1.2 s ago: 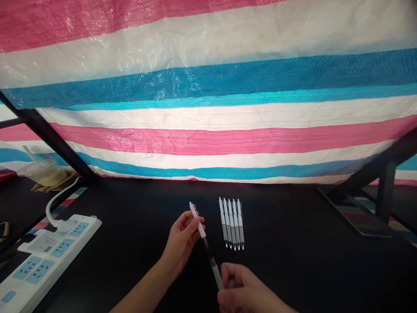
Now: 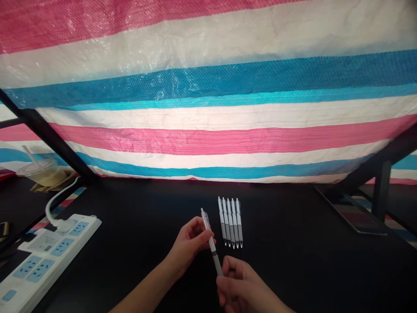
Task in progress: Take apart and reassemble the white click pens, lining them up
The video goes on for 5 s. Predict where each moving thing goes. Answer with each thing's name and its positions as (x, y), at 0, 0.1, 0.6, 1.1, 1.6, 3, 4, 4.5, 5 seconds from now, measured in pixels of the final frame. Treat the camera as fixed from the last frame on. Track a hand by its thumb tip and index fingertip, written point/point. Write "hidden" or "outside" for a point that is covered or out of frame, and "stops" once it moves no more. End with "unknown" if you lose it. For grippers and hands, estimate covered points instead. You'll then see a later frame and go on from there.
white click pen with gray grip: (212, 246) (213, 246) (212, 244) (213, 246) (213, 244) (212, 252) (210, 252) (209, 251) (207, 234)
left hand: (213, 230)/(210, 230) (213, 229)/(211, 230) (210, 227)/(210, 226) (213, 229)/(212, 229) (213, 230)/(211, 228) (214, 233)/(207, 214) (213, 232)/(206, 214) (211, 230)/(205, 213) (209, 218)/(202, 201)
right hand: (214, 276)/(225, 276) (216, 273)/(226, 275) (220, 258)/(212, 269) (218, 264)/(216, 275) (216, 266)/(216, 272) (227, 252)/(206, 261) (226, 251)/(205, 263) (227, 252)/(205, 265) (224, 285)/(209, 271)

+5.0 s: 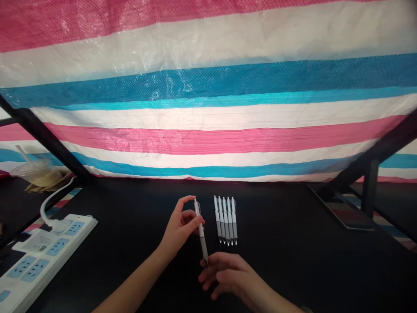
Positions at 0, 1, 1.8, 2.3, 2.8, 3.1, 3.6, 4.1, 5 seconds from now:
white click pen with gray grip: (201, 231) (206, 220) stops
white click pen with gray grip: (218, 219) (217, 224) (210, 240) (204, 253) (204, 254) (205, 254) (206, 251) (203, 246) (204, 246)
left hand: (204, 215)/(197, 199) (187, 219)/(186, 208) (195, 225)/(198, 220) (192, 225)/(194, 222) (196, 226)/(197, 226) (197, 226)/(197, 226) (197, 230)/(199, 224) (195, 224)/(196, 220) (194, 222)/(195, 218)
right hand: (217, 280)/(203, 266) (220, 249)/(207, 250) (232, 267)/(231, 271) (214, 250)/(200, 274) (208, 272)/(208, 290) (208, 272)/(211, 285) (214, 256)/(209, 283) (216, 247)/(205, 270) (212, 258)/(213, 268)

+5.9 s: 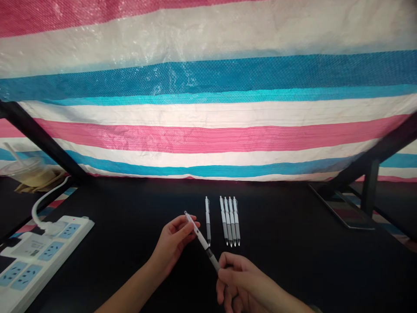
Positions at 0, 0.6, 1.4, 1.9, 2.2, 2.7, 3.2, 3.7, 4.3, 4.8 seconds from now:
left hand: (195, 223)/(195, 218) (184, 212)/(186, 209) (197, 226)/(196, 226) (199, 230)/(197, 230) (198, 231)/(197, 232) (197, 228)/(195, 227) stops
right hand: (217, 270)/(223, 272) (217, 282)/(223, 274) (217, 280)/(224, 274) (216, 265)/(222, 273) (216, 267)/(217, 278) (214, 266)/(218, 269) (213, 263)/(218, 270) (221, 251)/(214, 273) (220, 247)/(218, 277) (220, 251)/(222, 280)

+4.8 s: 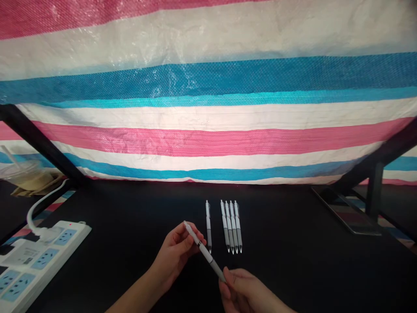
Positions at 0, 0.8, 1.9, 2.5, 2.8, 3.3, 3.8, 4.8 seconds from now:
white click pen with gray grip: (207, 255) (198, 259) (200, 258) (200, 258) (199, 258) (196, 249) (205, 224) (208, 227)
left hand: (197, 233)/(197, 231) (197, 226)/(194, 218) (196, 226)/(194, 217) (196, 226)/(192, 218) (194, 225)/(191, 217) (191, 219)/(188, 212) (208, 204)/(204, 196) (213, 262)/(221, 255)
right hand: (221, 260)/(224, 291) (229, 248)/(205, 272) (228, 252)/(206, 276) (227, 252)/(205, 276) (227, 254)/(205, 276) (227, 257)/(207, 275) (226, 260)/(216, 294) (227, 256)/(219, 252)

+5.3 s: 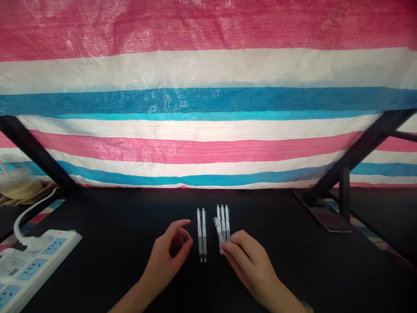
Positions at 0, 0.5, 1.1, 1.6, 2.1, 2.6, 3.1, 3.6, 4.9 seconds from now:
white click pen with gray grip: (220, 236) (208, 263) (199, 263) (200, 265) (197, 268) (196, 267) (195, 266) (192, 259) (196, 266)
left hand: (191, 239)/(192, 224) (187, 236)/(190, 232) (187, 236)/(191, 231) (191, 243)/(190, 242) (187, 239)/(188, 240) (187, 239)/(188, 241) (186, 236)/(187, 236) (176, 225)/(179, 226) (190, 243)/(189, 248)
right hand: (227, 248)/(221, 247) (219, 291)/(221, 304) (209, 269)/(193, 283) (201, 279)/(201, 296) (205, 268)/(200, 299) (204, 272)/(201, 297) (205, 272)/(201, 294) (206, 296)/(213, 288) (205, 279)/(209, 292)

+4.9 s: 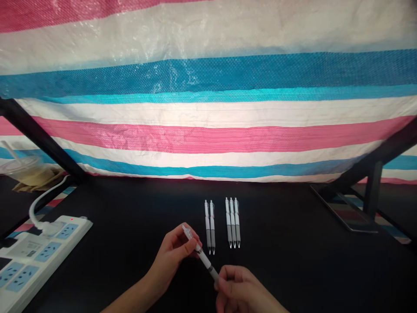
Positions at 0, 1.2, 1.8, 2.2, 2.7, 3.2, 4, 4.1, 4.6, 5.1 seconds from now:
white click pen with gray grip: (206, 261) (206, 258) (201, 259) (200, 264) (199, 255) (199, 258) (196, 239) (197, 234) (205, 228) (204, 229)
left hand: (199, 238)/(198, 242) (196, 234)/(195, 238) (198, 232)/(197, 221) (200, 232)/(196, 220) (198, 228)/(193, 214) (197, 227)/(193, 215) (194, 215)/(189, 204) (197, 212)/(193, 199) (204, 222)/(201, 208) (192, 229)/(191, 221)
right hand: (215, 274)/(218, 286) (214, 269)/(213, 284) (220, 262)/(205, 275) (222, 264)/(204, 276) (222, 262)/(205, 274) (221, 261)/(204, 274) (222, 262)/(206, 274) (223, 261)/(206, 274) (222, 267)/(212, 261) (227, 251)/(220, 246)

